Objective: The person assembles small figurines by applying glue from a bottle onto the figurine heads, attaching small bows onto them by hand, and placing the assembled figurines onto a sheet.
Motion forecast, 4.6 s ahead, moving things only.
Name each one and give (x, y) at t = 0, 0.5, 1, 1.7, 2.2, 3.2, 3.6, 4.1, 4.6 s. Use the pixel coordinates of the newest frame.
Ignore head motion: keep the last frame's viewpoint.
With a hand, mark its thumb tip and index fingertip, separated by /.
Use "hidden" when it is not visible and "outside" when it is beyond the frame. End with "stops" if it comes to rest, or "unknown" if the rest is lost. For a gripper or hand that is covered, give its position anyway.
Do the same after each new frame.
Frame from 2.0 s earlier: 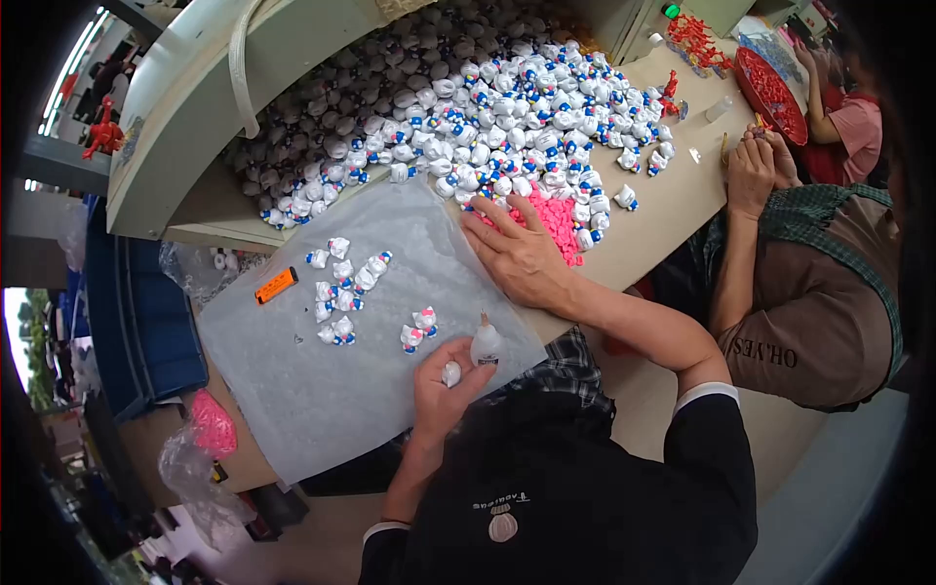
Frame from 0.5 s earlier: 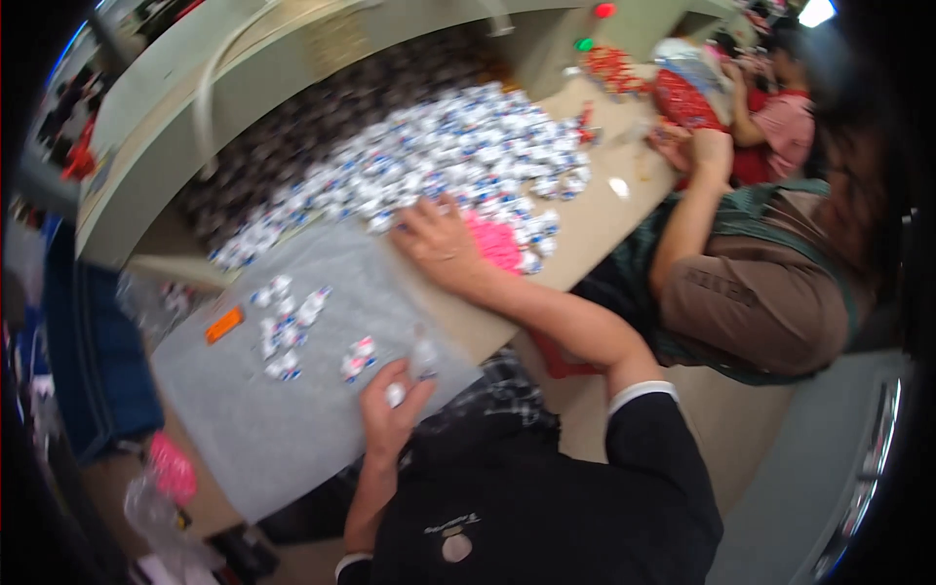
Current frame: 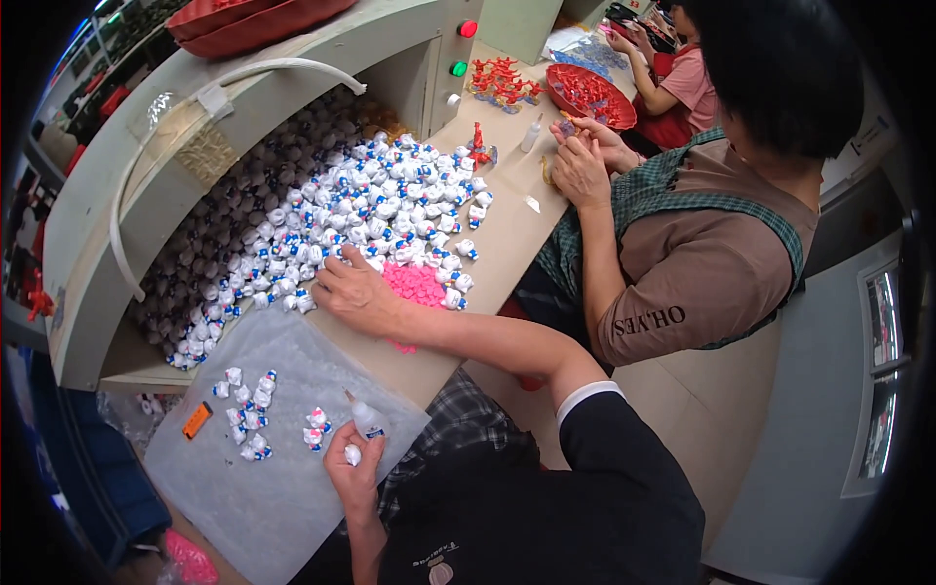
small translucent glue bottle: (366, 418) (364, 419) (367, 420) (368, 421) (387, 416) (390, 411) stops
white and blue cat figurine: (352, 455) (351, 455) (352, 455) (354, 457) (366, 453) stops
left hand: (380, 435)/(365, 421) (377, 437)/(363, 421) (379, 437)/(365, 421) (380, 439)/(365, 424) (396, 435)/(379, 421) stops
right hand: (328, 297)/(331, 293) (316, 307)/(324, 300) (319, 348)/(316, 340) (307, 333)/(303, 325) (309, 315)/(306, 305) (272, 306)/(280, 288) (278, 295)/(286, 275) (295, 292)/(283, 285) (306, 241)/(307, 231)

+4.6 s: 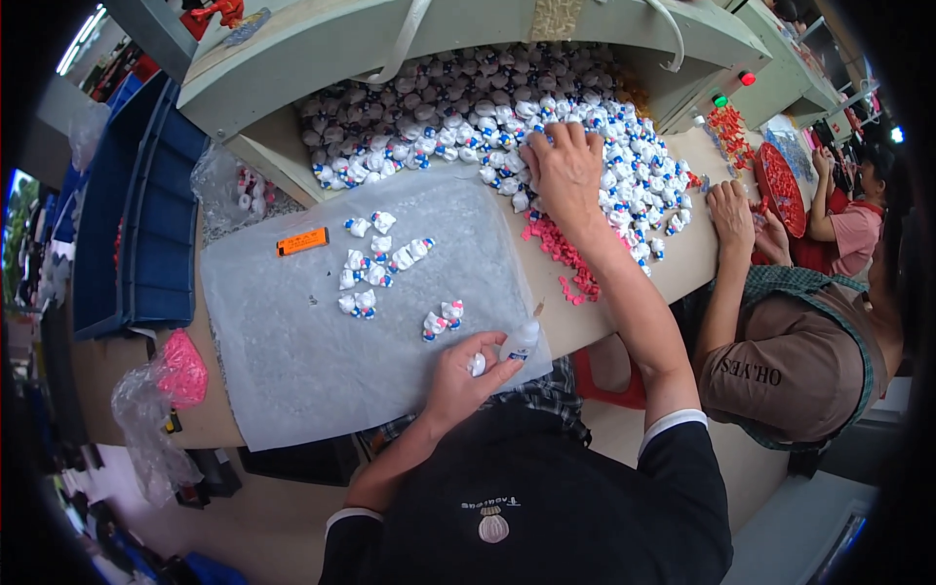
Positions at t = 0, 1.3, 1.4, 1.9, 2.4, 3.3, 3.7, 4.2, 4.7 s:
small translucent glue bottle: (522, 341) (501, 175) (508, 172) (543, 229) (545, 238) (521, 230) (533, 255) (575, 259) (599, 254)
white and blue cat figurine: (477, 364) (425, 173) (444, 171) (451, 173) (457, 175) (451, 177) (451, 176) (453, 182) hidden
left hand: (517, 362)/(506, 342) (444, 174)/(441, 171) (469, 171)/(463, 168) (479, 184)/(476, 170) (474, 183)/(476, 174) (471, 181)/(471, 180) (471, 180)/(469, 178) (471, 184)/(465, 178) (477, 230)/(495, 219)
right hand: (531, 147)/(535, 140) (484, 176)/(474, 174) (493, 174)/(482, 170) (524, 234)/(522, 228) (534, 242)/(542, 225) (516, 238)/(530, 230) (528, 264)/(536, 244) (564, 270)/(570, 251) (585, 261)/(589, 237)

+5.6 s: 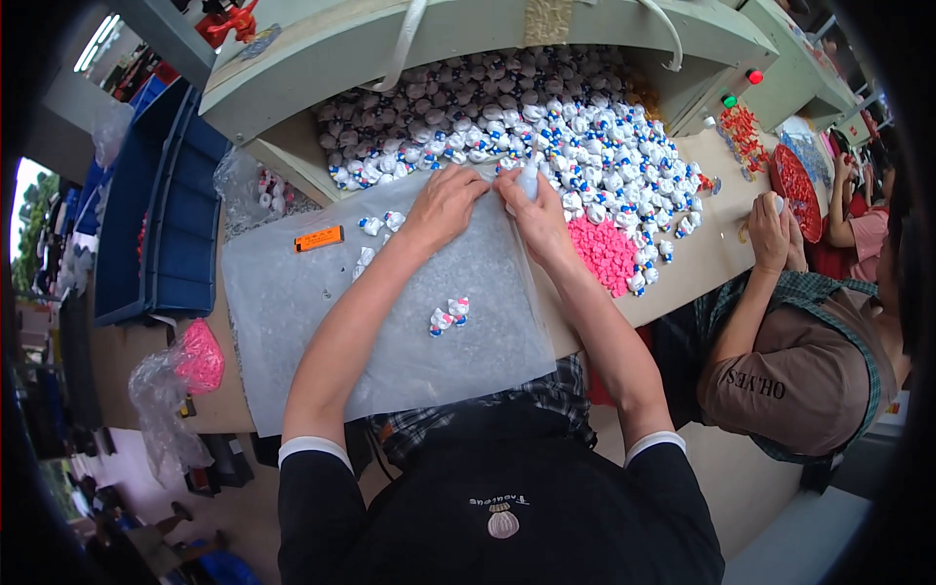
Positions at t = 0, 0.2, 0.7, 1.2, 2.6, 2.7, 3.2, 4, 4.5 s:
small translucent glue bottle: (528, 180) (536, 181) (514, 190) (538, 240) (538, 377) (536, 377) (556, 352) (497, 298) (497, 298)
white and blue cat figurine: hidden hidden hidden (455, 219) (464, 362) (465, 362) (466, 360) (489, 361) (492, 355)
tiny pink bow: hidden hidden hidden hidden hidden hidden (567, 297) (565, 280) (502, 345)
left hand: (471, 196)/(483, 189) (471, 187)/(483, 175) (468, 186)/(485, 172) (480, 212)/(485, 198) (479, 378)/(469, 352) (479, 377)/(469, 351) (478, 377)/(468, 351) (490, 376)/(485, 352) (500, 373)/(486, 351)
right hand: (502, 181)/(503, 182) (511, 177)/(512, 175) (490, 195)/(492, 188) (519, 241)/(516, 229) (526, 391)/(531, 359) (525, 391)/(530, 360) (539, 370)/(545, 338) (572, 297)/(580, 288) (524, 360)/(517, 348)

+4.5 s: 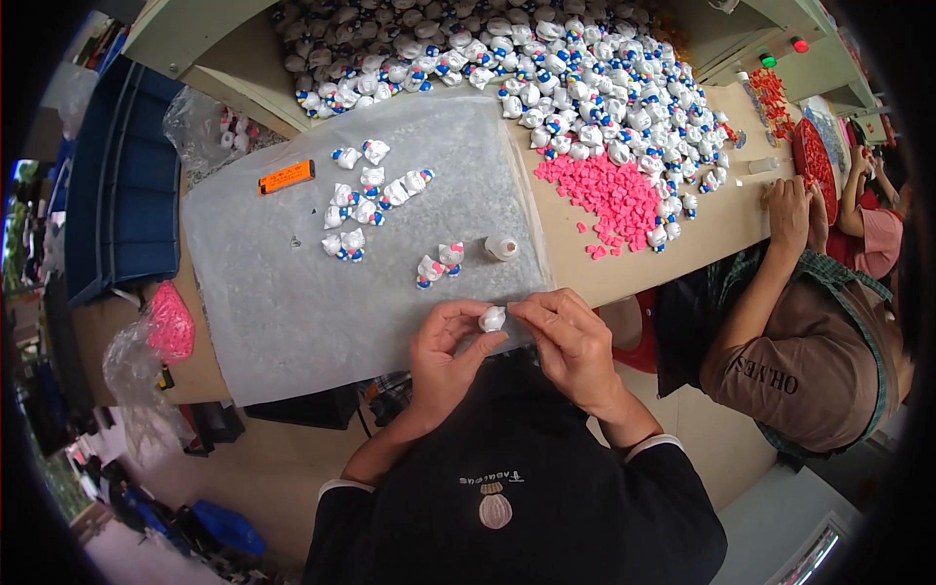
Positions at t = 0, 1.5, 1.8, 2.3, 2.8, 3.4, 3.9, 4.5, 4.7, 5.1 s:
small translucent glue bottle: (500, 249) (500, 249) (507, 245) (550, 296) (548, 334) (569, 314) (580, 313) (573, 314) (559, 323) (547, 329)
white and blue cat figurine: (493, 319) (415, 272) (400, 261) stops
white and blue cat figurine with pink bow: (429, 271) (429, 271) (429, 271) (461, 309) (462, 307) (440, 288) (422, 272) stops
white and blue cat figurine: (352, 243) (352, 243) (352, 243) (352, 243) (352, 243) (352, 243) (354, 250) (356, 259) (424, 294) (458, 304)
tiny pink bow: (506, 310) (417, 277) (405, 250) stops
left hand: (499, 333)/(483, 308) (415, 287)/(394, 264) (423, 287)/(411, 273) (473, 317)/(456, 288) (481, 320)/(465, 295) (465, 272)/(441, 246) (401, 241)/(381, 223) (376, 269)/(358, 247) (444, 309)/(421, 277) (479, 319)/(456, 289)
right hand: (528, 321)/(521, 308) (505, 279)/(530, 234) (503, 266)/(518, 225) (538, 306)/(549, 269) (527, 346)/(537, 307) (547, 328)/(558, 291) (556, 325)/(567, 287) (549, 328)/(562, 288) (536, 338)/(547, 296) (526, 341)/(535, 300)

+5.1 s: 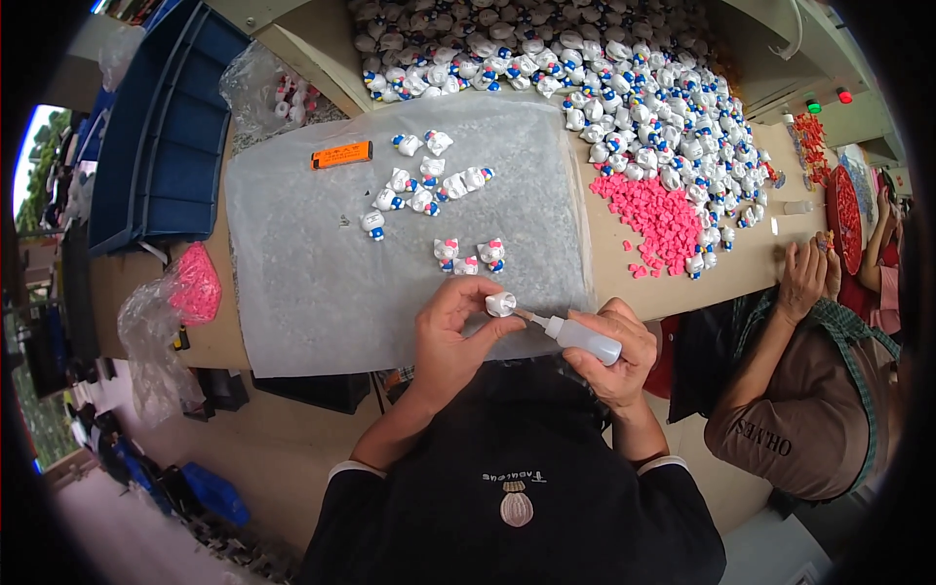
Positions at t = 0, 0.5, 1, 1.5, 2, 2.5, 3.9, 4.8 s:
small translucent glue bottle: (585, 341) (590, 338) (600, 329) (556, 252) (554, 250) (554, 250) (554, 250) (601, 297)
white and blue cat figurine: (500, 304) (501, 303) (505, 301) (517, 312) (534, 316) (544, 310) (537, 320) (505, 279)
white and blue cat figurine: (373, 224) (373, 224) (373, 224) (373, 224) (373, 224) (373, 224) (373, 224) (436, 260)
tiny pink bow: hidden hidden hidden (637, 268) (630, 270) hidden (543, 327) hidden
left hand: (516, 322)/(499, 290) (517, 319)/(499, 289) (517, 319)/(500, 289) (515, 325)/(512, 296) (529, 327)/(531, 301) (540, 324)/(539, 296) (533, 336)/(534, 306) (428, 268)/(416, 240)
right hand: (559, 350)/(575, 311) (564, 348)/(578, 311) (575, 337)/(588, 302) (559, 274)/(571, 244) (638, 280)/(646, 270) (617, 303)/(620, 288) (556, 334)/(556, 318) (576, 313)/(593, 281)

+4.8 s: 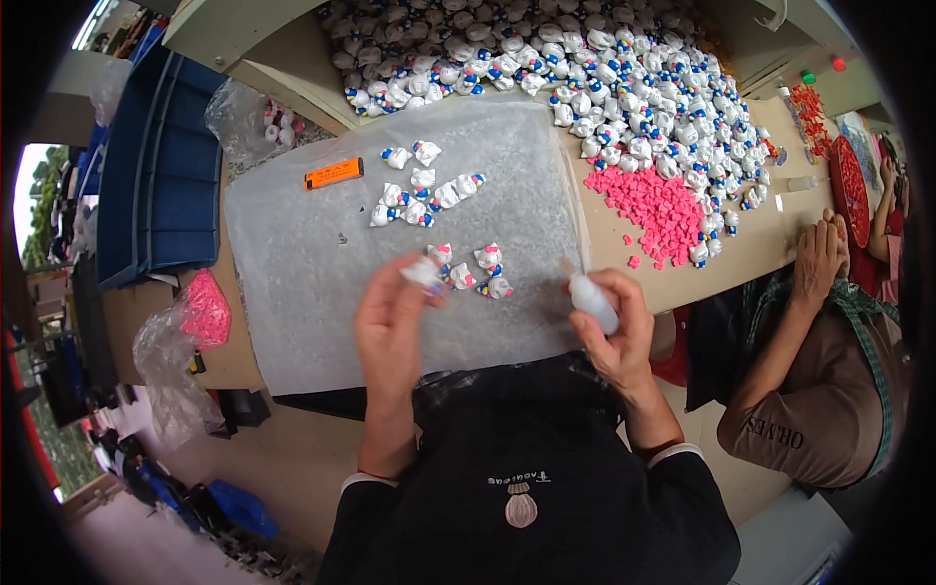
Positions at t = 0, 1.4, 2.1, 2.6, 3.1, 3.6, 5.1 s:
small translucent glue bottle: (592, 301) (586, 345) (539, 251) (539, 251) (539, 251) (539, 251) (534, 313)
white and blue cat figurine: (424, 275) (502, 308) (507, 322) (531, 324) (537, 322) (540, 332) (488, 276)
white and blue cat figurine: (382, 215) (382, 215) (382, 215) (382, 215) (382, 215) (382, 215) (500, 286)
tiny pink bow: (633, 262) (633, 262) (633, 262) (626, 264) (592, 298) (549, 337) hidden
left hand: (418, 282)/(405, 255) (503, 322)/(500, 293) (509, 335)/(506, 306) (530, 337)/(530, 307) (540, 336)/(531, 310) (538, 346)/(539, 316) (474, 323)/(475, 305)
right hand: (569, 317)/(585, 284) (558, 356)/(573, 315) (558, 271)/(570, 241) (625, 278)/(632, 268) (564, 328)/(562, 314) (558, 341)/(557, 327) (520, 321)/(530, 286)

